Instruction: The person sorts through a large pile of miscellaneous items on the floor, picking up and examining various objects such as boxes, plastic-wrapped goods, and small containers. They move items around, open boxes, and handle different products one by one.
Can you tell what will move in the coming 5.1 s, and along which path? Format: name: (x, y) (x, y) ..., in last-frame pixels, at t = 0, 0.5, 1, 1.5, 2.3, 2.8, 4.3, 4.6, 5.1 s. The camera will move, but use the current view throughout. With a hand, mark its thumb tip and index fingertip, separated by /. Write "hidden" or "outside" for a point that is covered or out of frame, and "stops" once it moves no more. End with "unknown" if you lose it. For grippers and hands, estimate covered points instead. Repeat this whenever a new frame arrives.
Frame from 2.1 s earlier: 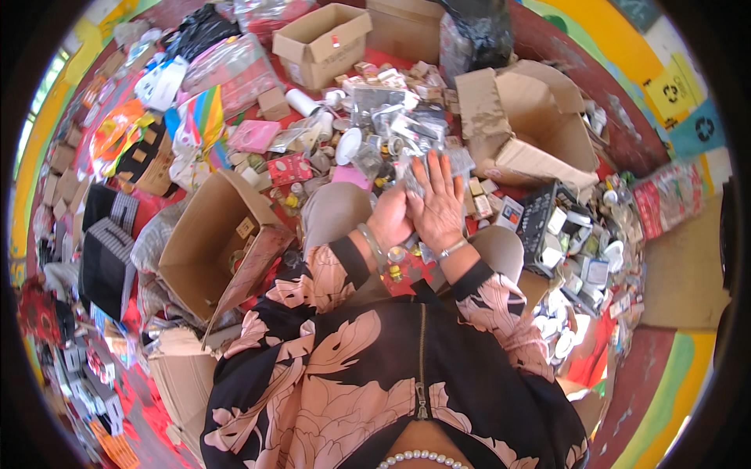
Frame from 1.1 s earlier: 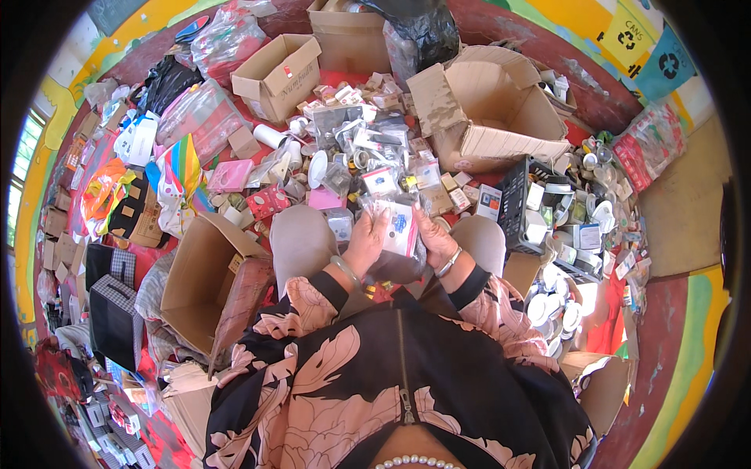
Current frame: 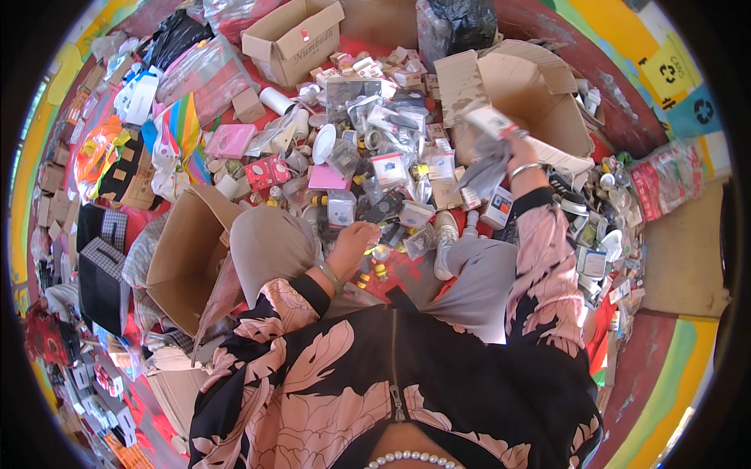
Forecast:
white boxed item in clear bag with red strip: (390, 168) (390, 168) (390, 168) (398, 168) (388, 139) (372, 97) (409, 119) (429, 123) (408, 105)
grey cleaning cloth: (486, 171) (506, 135) (473, 187) (494, 162) (418, 111) (392, 121) (430, 123) (454, 119) (467, 144)
left hand: (369, 226)/(376, 229) (371, 230)/(377, 233) (376, 183)/(373, 186) (386, 171)/(380, 174) (400, 131)/(420, 128) (368, 112)/(387, 112) (398, 114)/(388, 106) (433, 168)/(428, 117) (373, 110)/(418, 108)
right hand: (498, 129)/(500, 129) (534, 109)/(528, 107) (488, 164)/(489, 153) (525, 146)/(515, 144) (408, 145)/(405, 113) (379, 153)/(373, 120) (432, 111)/(424, 113) (449, 108)/(453, 129) (522, 107)/(493, 94)

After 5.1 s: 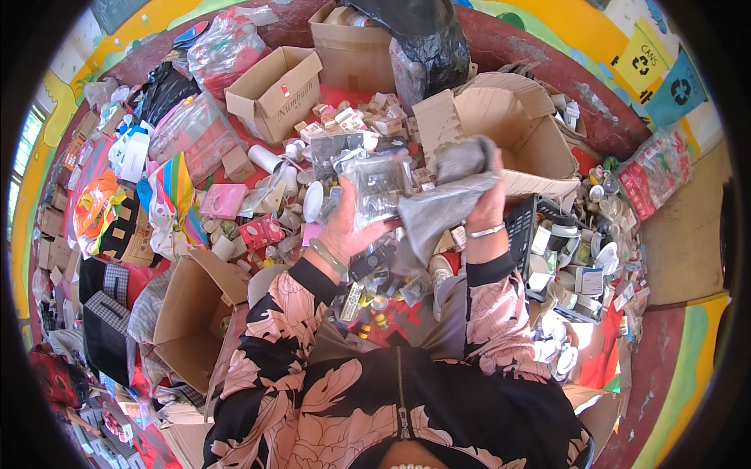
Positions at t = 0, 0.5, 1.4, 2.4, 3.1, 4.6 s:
white boxed item in clear bag with red strip: (379, 188) (356, 192) (419, 220) (393, 194) (389, 207) (371, 185)
grey cleaning cloth: (447, 197) (360, 181) (409, 200) (400, 242) (412, 192) (390, 174)
left hand: (351, 182)/(395, 171) (334, 182)/(367, 165) (426, 232)/(429, 201) (371, 179)/(390, 177) (391, 195)/(400, 195) (354, 175)/(367, 171)
right hand: (498, 151)/(468, 142) (361, 212)/(356, 173) (435, 165)/(416, 177) (424, 173)/(413, 173) (409, 178)/(409, 170) (385, 193)/(406, 157)

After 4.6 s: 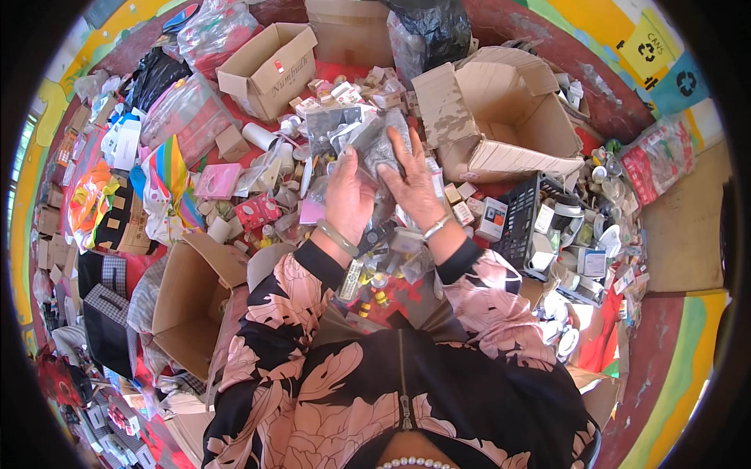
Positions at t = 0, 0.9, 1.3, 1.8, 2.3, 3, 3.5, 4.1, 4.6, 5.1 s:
white boxed item in clear bag with red strip: (367, 158) (365, 138) (385, 148) (387, 154) (370, 139) (372, 145) (364, 142) (384, 146) (393, 163) (396, 174)
grey cleaning cloth: (387, 147) (397, 153) (402, 161) (417, 165) (381, 163) (400, 165) (443, 163) (410, 165) (440, 141) (428, 151)
left hand: (349, 149)/(362, 145) (334, 148)/(350, 142) (357, 154)/(370, 150) (353, 170)/(359, 166) (361, 152)/(369, 145) (350, 156)/(353, 153) (330, 147)/(332, 145) (366, 164)/(371, 161) (363, 156)/(371, 150) (369, 152)/(362, 143)
right hand: (382, 167)/(404, 129) (402, 152)/(403, 135) (414, 151)/(405, 144) (437, 139)/(420, 141) (408, 145)/(411, 134) (413, 134)/(416, 151) (476, 124)/(454, 118) (425, 135)/(418, 150) (466, 127)/(435, 120) (420, 142)/(420, 152)

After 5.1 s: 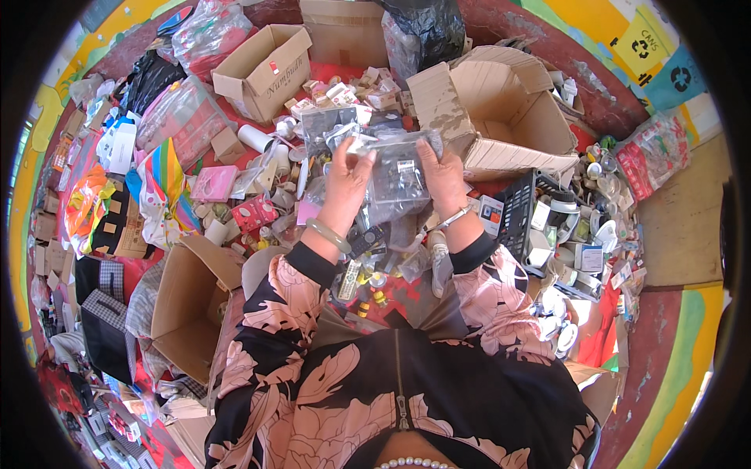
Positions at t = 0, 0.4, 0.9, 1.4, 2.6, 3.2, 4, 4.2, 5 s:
white boxed item in clear bag with red strip: (395, 174) (356, 144) (359, 163) (374, 159) hidden hidden hidden hidden hidden
grey cleaning cloth: (427, 150) (380, 165) (359, 180) (418, 204) (471, 165) (375, 220) (458, 195) (472, 169) (346, 197)
black remote control: (367, 239) (367, 239) (367, 239) (367, 239) (367, 239) (356, 241) (353, 204) (350, 189) (335, 164)
left hand: (368, 151)/(361, 143) (320, 135)/(356, 129) (360, 166)/(378, 150) (318, 145)/(378, 135) (306, 152)/(323, 148) (309, 149)/(323, 146) (369, 168)/(401, 172) (355, 157)/(388, 159) (339, 163)/(354, 158)
right hand: (419, 141)/(418, 152) (380, 182)/(379, 178) (359, 192)/(353, 157) (429, 144)/(420, 138) (462, 141)/(456, 142) (379, 235)/(377, 230) (458, 165)/(462, 145) (501, 132)/(498, 103) (359, 220)/(353, 198)

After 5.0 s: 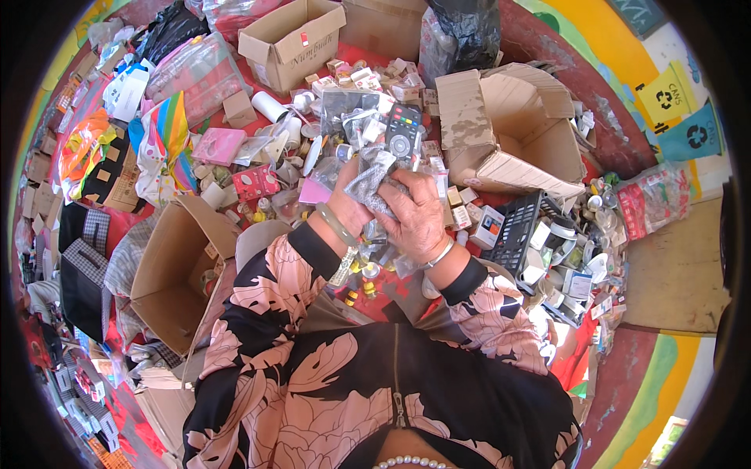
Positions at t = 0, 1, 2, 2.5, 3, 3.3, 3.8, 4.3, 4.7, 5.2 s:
grey cleaning cloth: (373, 183) (427, 148) (414, 130) (389, 221) (488, 190) (436, 166) (418, 143) (450, 154) (370, 168) (420, 199)
black remote control: (399, 147) (431, 196) (414, 179) (376, 134) (405, 173) (414, 180) (422, 203) (408, 168) (370, 139) (342, 130)
left hand: (370, 147)/(387, 144) (415, 171)/(428, 173) (393, 149)/(410, 152) (361, 117)/(375, 122) (401, 154)/(408, 151) (380, 129)/(422, 141) (406, 154)/(429, 161) (378, 130)/(411, 135) (345, 118)/(372, 120) (304, 102)/(339, 87)
right hand: (381, 208)/(381, 185) (446, 159)/(449, 138) (423, 160)/(416, 134) (401, 210)/(390, 198) (526, 151)/(512, 142) (453, 179)/(450, 151) (422, 153)/(427, 140) (485, 137)/(459, 134) (376, 198)/(376, 166) (464, 161)/(447, 151)

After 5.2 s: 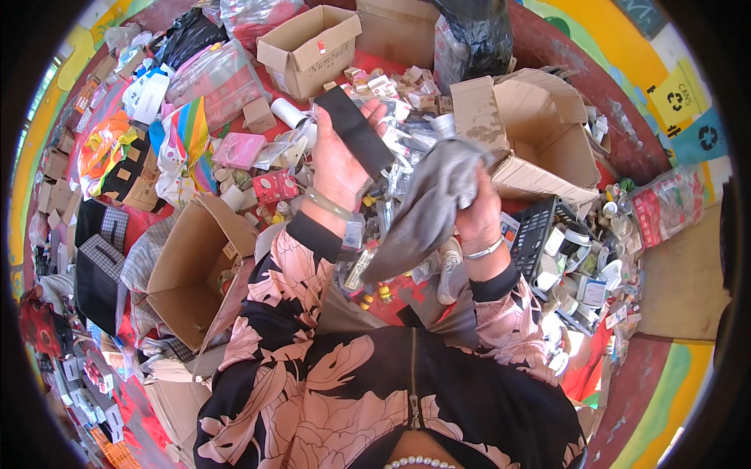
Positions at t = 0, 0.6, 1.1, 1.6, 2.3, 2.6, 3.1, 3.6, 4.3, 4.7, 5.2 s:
grey cleaning cloth: (432, 202) (433, 164) (423, 172) (397, 172) (433, 236) (439, 234) (525, 217) (513, 224) (502, 219) (492, 217) (473, 205)
black remote control: (354, 132) (402, 160) (404, 174) (415, 193) (429, 216) (441, 253) (382, 180) (373, 211) (375, 225) (415, 188) (415, 177)
long clear plastic sleeve: hidden hidden hidden hidden (409, 222) (409, 222) (409, 222) (409, 222) (421, 222) (545, 185) (540, 169)
left hand: (319, 107)/(352, 93) (378, 133)/(415, 126) (391, 146)/(424, 154) (401, 165)/(425, 163) (438, 222)/(443, 222) (452, 267)/(450, 251) (395, 164)/(396, 163) (387, 226)/(368, 214) (395, 228)/(391, 226) (433, 189)/(431, 181) (440, 186)/(438, 165)
right hand: (475, 164)/(458, 154) (417, 166)/(432, 161) (416, 178)/(427, 173) (404, 196)/(402, 167) (448, 198)/(446, 196) (462, 215)/(447, 214) (558, 191)/(544, 189) (546, 184)/(533, 183) (532, 182)/(519, 179) (497, 195)/(492, 190) (473, 164)/(471, 160)

